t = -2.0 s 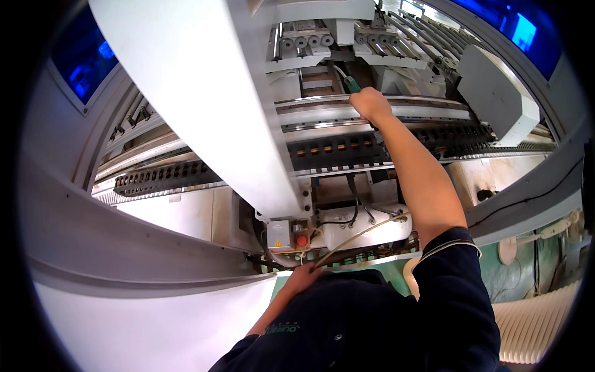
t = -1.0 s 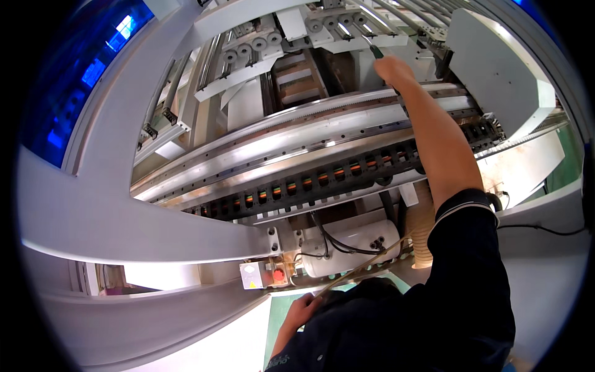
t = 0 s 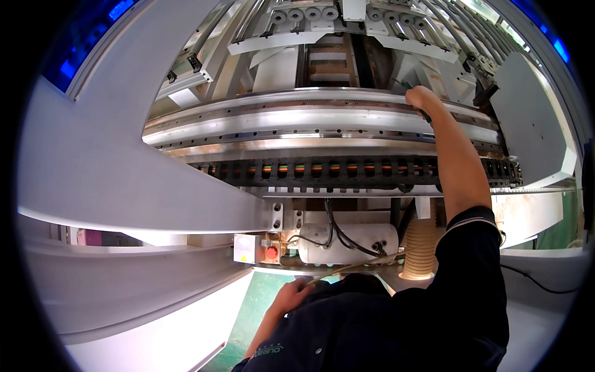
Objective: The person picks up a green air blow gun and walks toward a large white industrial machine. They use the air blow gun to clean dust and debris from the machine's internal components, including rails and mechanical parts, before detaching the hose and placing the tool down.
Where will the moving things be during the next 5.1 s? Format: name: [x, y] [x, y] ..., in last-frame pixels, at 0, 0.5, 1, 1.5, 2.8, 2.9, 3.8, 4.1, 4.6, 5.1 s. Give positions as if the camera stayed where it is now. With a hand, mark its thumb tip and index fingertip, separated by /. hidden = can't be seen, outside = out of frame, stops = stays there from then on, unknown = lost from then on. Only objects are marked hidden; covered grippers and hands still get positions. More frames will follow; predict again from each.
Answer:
green air blow gun: [412, 90] [359, 84] [350, 82] [346, 68] [354, 106] [353, 124] [319, 226] [323, 258] [326, 277] [330, 291]
thin yellow air hose: [363, 263] [362, 258] [358, 261] [323, 291] [368, 273] [360, 284] [310, 286] [298, 296] [272, 304] [248, 311]
left hand: [312, 287]/[306, 289] [308, 288]/[302, 289] [309, 289]/[302, 293] [303, 304]/[294, 311] [307, 300]/[299, 302] [300, 302]/[293, 303] [312, 295]/[318, 283] [316, 302]/[314, 302] [309, 320]/[304, 320] [304, 320]/[302, 317]
right hand: [410, 97]/[413, 106] [362, 93]/[367, 103] [351, 90]/[354, 90] [351, 83]/[349, 84] [352, 116]/[360, 121] [351, 135]/[359, 140] [302, 236]/[300, 230] [304, 266]/[301, 247] [302, 294]/[300, 268] [303, 310]/[305, 279]

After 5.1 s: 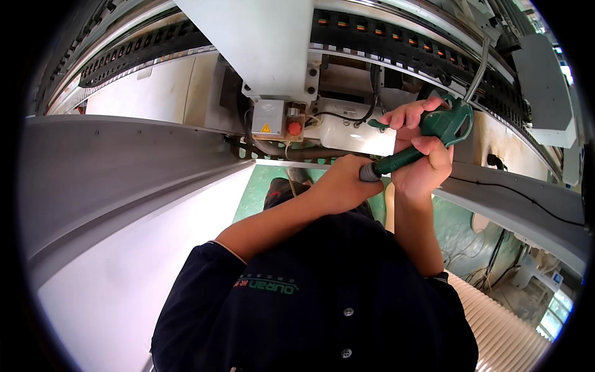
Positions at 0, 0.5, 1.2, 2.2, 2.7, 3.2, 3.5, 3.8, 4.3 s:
green air blow gun: [439, 128] [432, 129] [414, 128] [402, 116] [383, 105] [349, 122] [337, 122] [337, 123] [332, 116]
thin yellow air hose: [292, 184] hidden hidden [290, 185] [309, 207] [328, 184] [321, 181] [318, 179] [313, 201]
left hand: [378, 187]/[370, 185] [371, 198]/[364, 195] [363, 208]/[353, 199] [363, 174]/[363, 168] [351, 153]/[359, 152] [334, 162]/[340, 167] [327, 160]/[332, 164] [326, 161]/[327, 161] [328, 170]/[324, 164]
right hand: [422, 145]/[428, 102] [416, 152]/[422, 107] [399, 153]/[400, 108] [389, 126]/[392, 98] [372, 103]/[367, 95] [338, 121]/[331, 126] [327, 121]/[321, 126] [326, 122]/[320, 127] [325, 112]/[322, 117]

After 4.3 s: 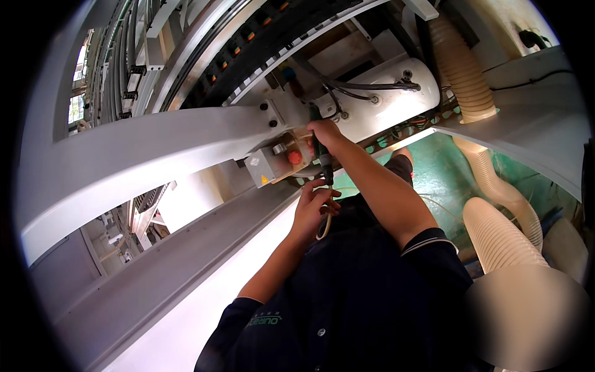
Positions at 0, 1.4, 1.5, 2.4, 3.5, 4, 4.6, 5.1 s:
green air blow gun: [317, 123] [308, 113] [305, 115] outside outside outside outside outside
thin yellow air hose: [326, 226] [346, 226] [349, 230] [345, 4] [303, 7] outside outside outside
left hand: [326, 190]/[326, 182] [328, 182]/[330, 174] [314, 176]/[314, 168] [102, 195]/[87, 232] [156, 220]/[141, 248] [194, 249]/[186, 278] [227, 271]/[224, 297] [227, 269]/[223, 291]
right hand: [307, 126]/[309, 131] [300, 122]/[304, 127] [297, 126]/[301, 130] outside outside outside outside outside

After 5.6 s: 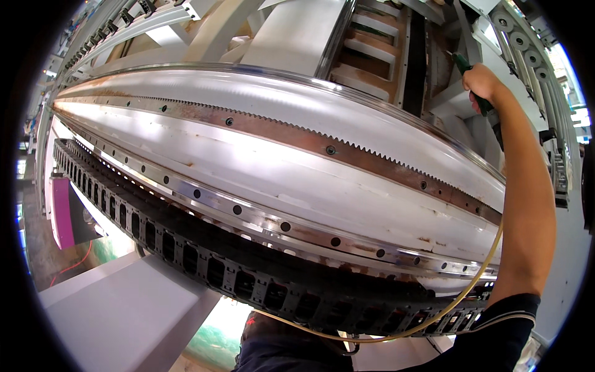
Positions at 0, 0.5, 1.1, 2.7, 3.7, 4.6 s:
green air blow gun: [466, 71] [465, 84] [490, 94] hidden [558, 91] [526, 86]
thin yellow air hose: [456, 303] [451, 307] [452, 306] [453, 357] [458, 305] [434, 286]
left hand: outside outside outside [91, 330]/[87, 326] [106, 359]/[101, 357] unknown
right hand: [467, 84]/[469, 87] [469, 96]/[471, 102] [493, 105]/[494, 112] [582, 170]/[576, 184] [555, 100]/[550, 110] [516, 89]/[514, 93]

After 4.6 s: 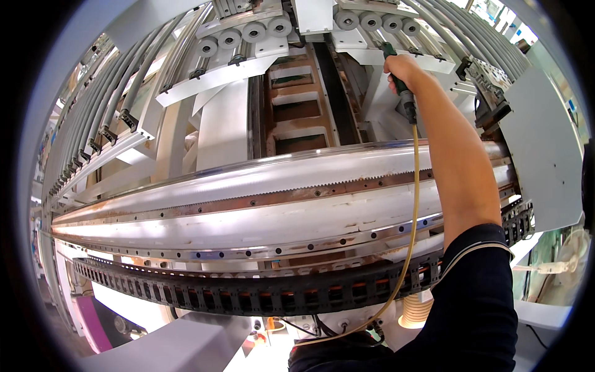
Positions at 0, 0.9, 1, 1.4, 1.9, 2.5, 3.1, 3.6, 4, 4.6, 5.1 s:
green air blow gun: [390, 56] [392, 56] [396, 56] [396, 55] [271, 71] [231, 76] [300, 77] [461, 190] [473, 322] outside outside
thin yellow air hose: [409, 256] [423, 239] [430, 230] [438, 221] [389, 234] [334, 245] [363, 278] [393, 365] outside outside outside
right hand: [383, 67]/[386, 70] [388, 64]/[393, 69] [392, 66]/[395, 70] [392, 66]/[395, 69] [274, 83]/[279, 88] [233, 87]/[242, 94] [304, 93]/[310, 105] [450, 211]/[442, 224] [459, 327]/[451, 323] outside outside

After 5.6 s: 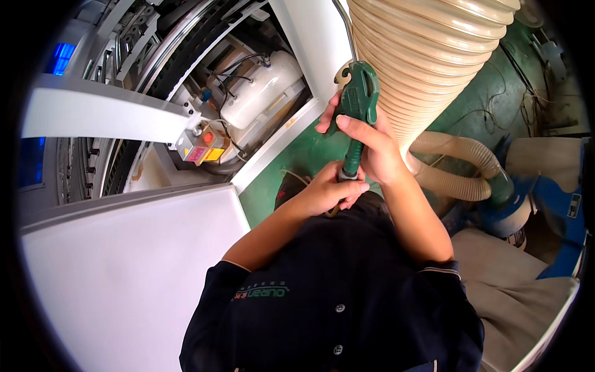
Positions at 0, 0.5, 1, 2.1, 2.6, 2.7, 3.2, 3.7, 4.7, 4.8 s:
green air blow gun: [359, 104] [387, 153] [382, 253] [467, 295] [479, 302] [483, 303] [482, 318] [484, 308] [483, 292] [483, 290]
thin yellow air hose: [333, 211] [349, 215] [332, 240] [345, 314] [414, 299] [417, 299] [414, 310] [413, 303] [365, 320] [366, 318]
left hand: [364, 184]/[358, 185] [369, 223]/[360, 223] [346, 281]/[346, 273] [402, 314]/[399, 308] [414, 310]/[413, 297] [418, 311]/[420, 296] [423, 320]/[423, 309] [421, 313]/[417, 303] [431, 299]/[425, 306] [431, 297]/[426, 304]
right hand: [341, 118]/[336, 101] [358, 179]/[354, 147] [346, 274]/[362, 241] [451, 296]/[472, 276] [466, 302]/[486, 287] [471, 303]/[491, 288] [469, 317]/[495, 302] [469, 307]/[489, 291] [479, 296]/[488, 282] [478, 293]/[487, 280]

